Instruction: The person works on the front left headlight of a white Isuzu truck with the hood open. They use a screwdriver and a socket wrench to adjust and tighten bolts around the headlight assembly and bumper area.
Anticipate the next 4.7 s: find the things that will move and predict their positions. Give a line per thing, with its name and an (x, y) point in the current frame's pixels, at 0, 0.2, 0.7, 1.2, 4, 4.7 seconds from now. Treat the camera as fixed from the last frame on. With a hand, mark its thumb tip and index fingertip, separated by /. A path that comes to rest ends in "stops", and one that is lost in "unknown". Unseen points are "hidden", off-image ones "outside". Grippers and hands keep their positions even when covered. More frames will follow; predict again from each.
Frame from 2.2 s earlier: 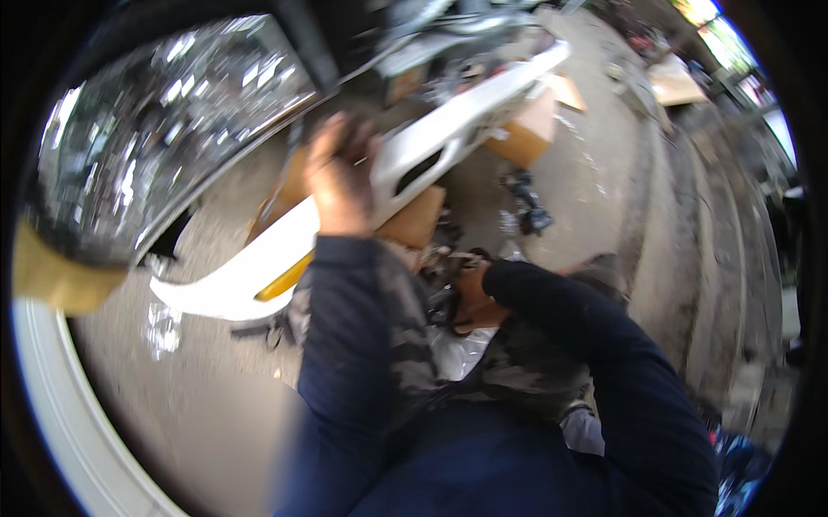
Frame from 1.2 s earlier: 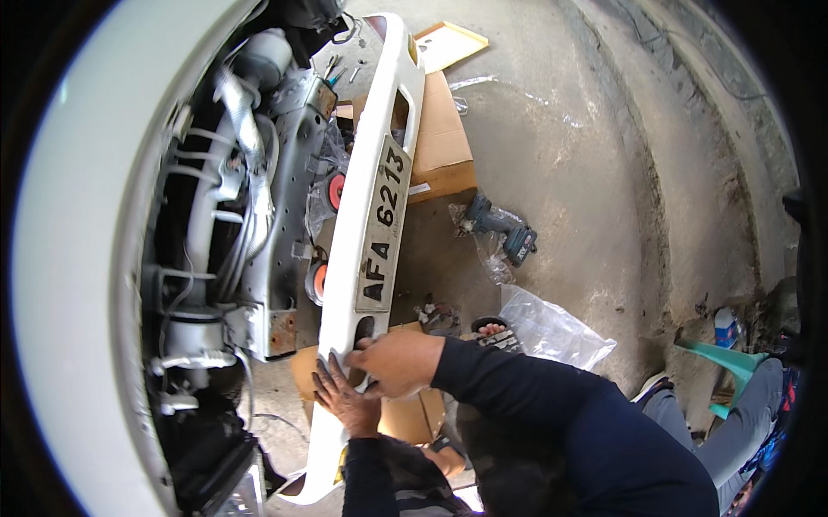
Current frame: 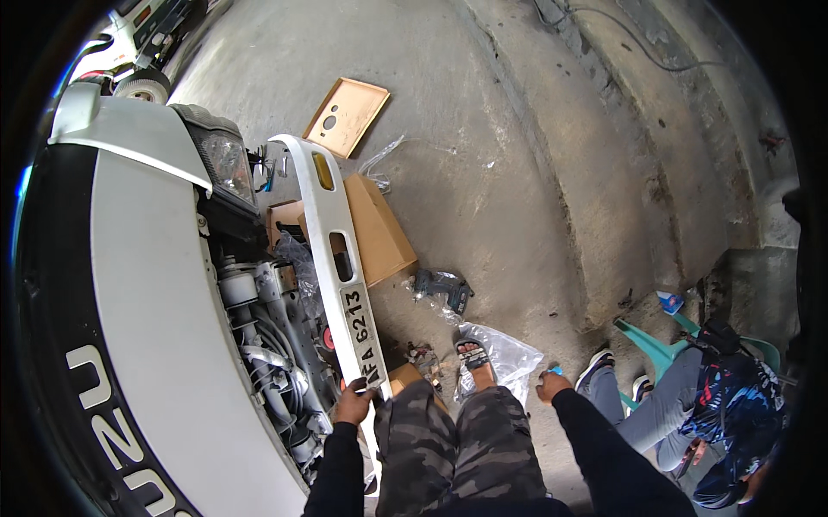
left hand: (373, 390)/(363, 381) (367, 386)/(360, 379) (394, 305)/(387, 307) (364, 125)/(358, 135) (62, 149)/(57, 156) (134, 101)/(124, 111)
right hand: (537, 387)/(542, 379) (523, 387)/(529, 380) (582, 288)/(588, 285) (570, 97)/(573, 104) unknown

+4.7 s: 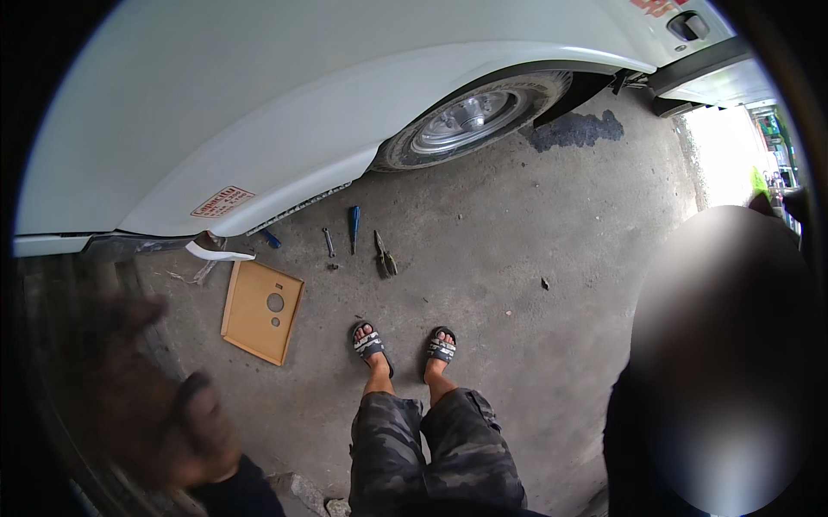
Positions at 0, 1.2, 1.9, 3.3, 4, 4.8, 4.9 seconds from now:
yellow-handled long-nose pliers: (384, 257) (436, 363) (432, 447) (106, 303) (99, 224) (88, 162) (89, 160)
left hand: (203, 397)/(137, 341) (370, 433)/(361, 419) (294, 479)/(287, 471) (130, 395)/(135, 396) (82, 297)/(85, 298) (80, 159)/(83, 161) (83, 140)/(86, 141)
right hand: (765, 259)/(793, 229) (438, 378)/(441, 376) (432, 446)/(435, 440) (124, 308)/(137, 306) (114, 240)/(124, 247) (96, 180)/(102, 189) (97, 179)/(102, 188)

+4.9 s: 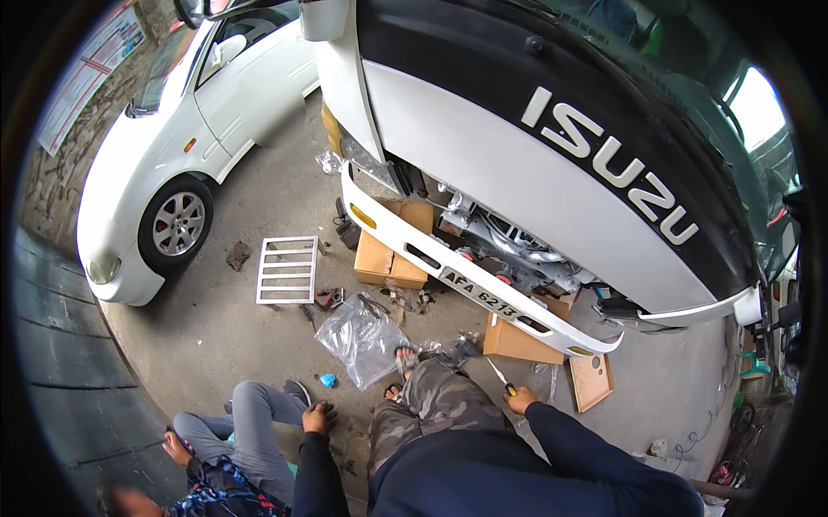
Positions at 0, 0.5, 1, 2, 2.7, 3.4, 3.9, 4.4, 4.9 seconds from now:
yellow-handled long-nose pliers: (505, 383) (471, 339) hidden hidden hidden hidden (451, 278) (438, 193) (436, 188)
left hand: (323, 403)/(327, 402) (341, 332)/(341, 333) (365, 251)/(367, 250) (404, 189)/(420, 189) (410, 184)/(419, 187) (391, 185)/(417, 179) stops
right hand: (503, 396)/(513, 396) (469, 350)/(478, 355) (444, 360)/(450, 356) (432, 341)/(449, 344) (439, 337)/(454, 342) (444, 347)/(447, 342) (442, 291)/(449, 285) (427, 204)/(439, 199) (426, 197)/(437, 197)

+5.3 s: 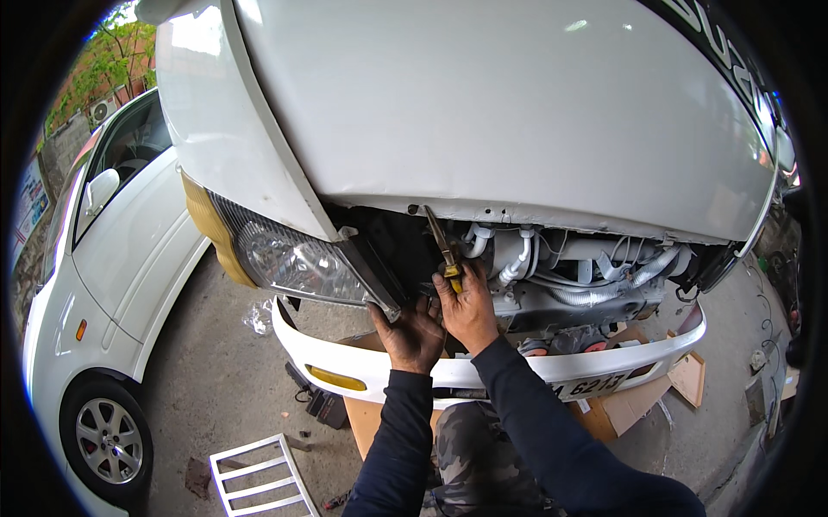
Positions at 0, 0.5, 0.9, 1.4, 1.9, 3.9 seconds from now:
yellow-handled long-nose pliers: (446, 255) (444, 252) (446, 253) (448, 255) (464, 248) (449, 259)
left hand: (367, 302)/(414, 274) (367, 304)/(416, 274) (365, 305)/(415, 276) (366, 306)/(411, 274) (375, 308)/(425, 283) (333, 294)/(359, 291)
right hand: (433, 276)/(449, 262) (431, 274)/(446, 258) (436, 271)/(449, 259) (441, 275)/(452, 263) (447, 264)/(459, 258) (432, 273)/(451, 263)

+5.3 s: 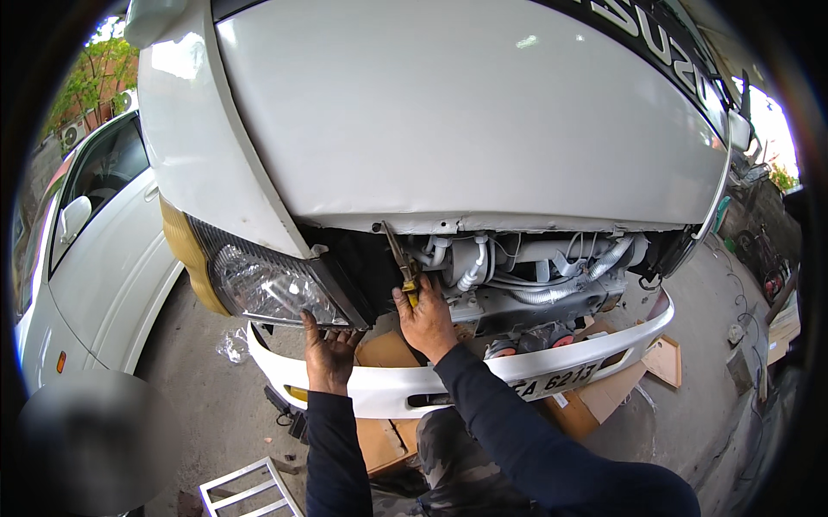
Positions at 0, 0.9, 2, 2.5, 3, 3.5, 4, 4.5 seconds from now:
yellow-handled long-nose pliers: (404, 268) hidden hidden hidden hidden (518, 465) hidden hidden
clear truck headlight assembly: (274, 284) (275, 283) (281, 280) (272, 285) (258, 289) (240, 291) (255, 282) hidden
left hand: (300, 313)/(318, 312) (315, 316)/(325, 310) (324, 314)/(336, 310) (313, 312)/(323, 312) (290, 317)/(321, 315) (271, 315)/(296, 317) (292, 317)/(326, 319) (307, 320)/(324, 313)
right hand: (399, 291)/(410, 280) (526, 478)/(534, 473) (530, 464)/(533, 458) (526, 486)/(522, 480) (513, 492)/(512, 487) (510, 484)/(510, 483) (537, 448)/(536, 447) (508, 392)/(498, 385)

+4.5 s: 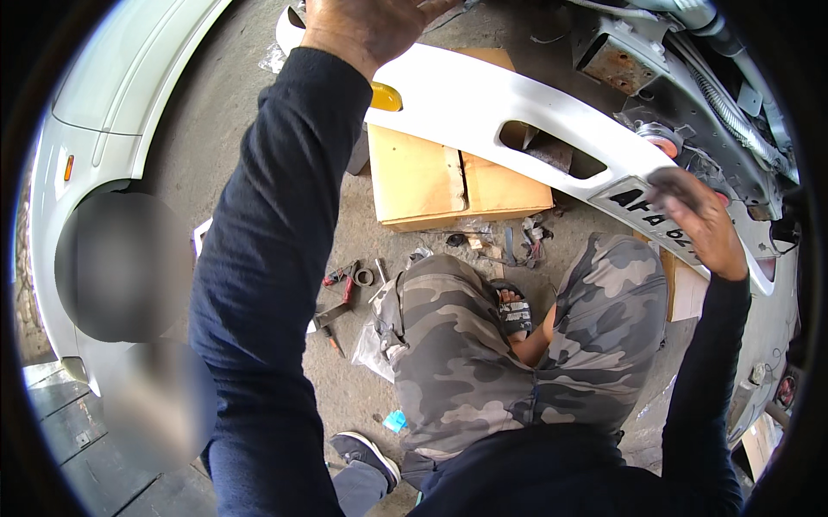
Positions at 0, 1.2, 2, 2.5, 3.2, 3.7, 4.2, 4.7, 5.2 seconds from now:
left hand: outside (299, 279)/(269, 267) (291, 279)/(278, 269) (302, 258)/(287, 243) (443, 295)/(436, 276) (356, 338)/(342, 327) (677, 367)/(659, 352) (753, 379)/(750, 365) (774, 345)/(768, 335)
right hand: (663, 211)/(649, 188) (447, 300)/(449, 281) (518, 253)/(522, 223) (505, 260)/(505, 241) (556, 291)/(547, 286) (627, 446)/(617, 437) (620, 488)/(605, 489) (672, 484)/(663, 485) (717, 445)/(710, 448)

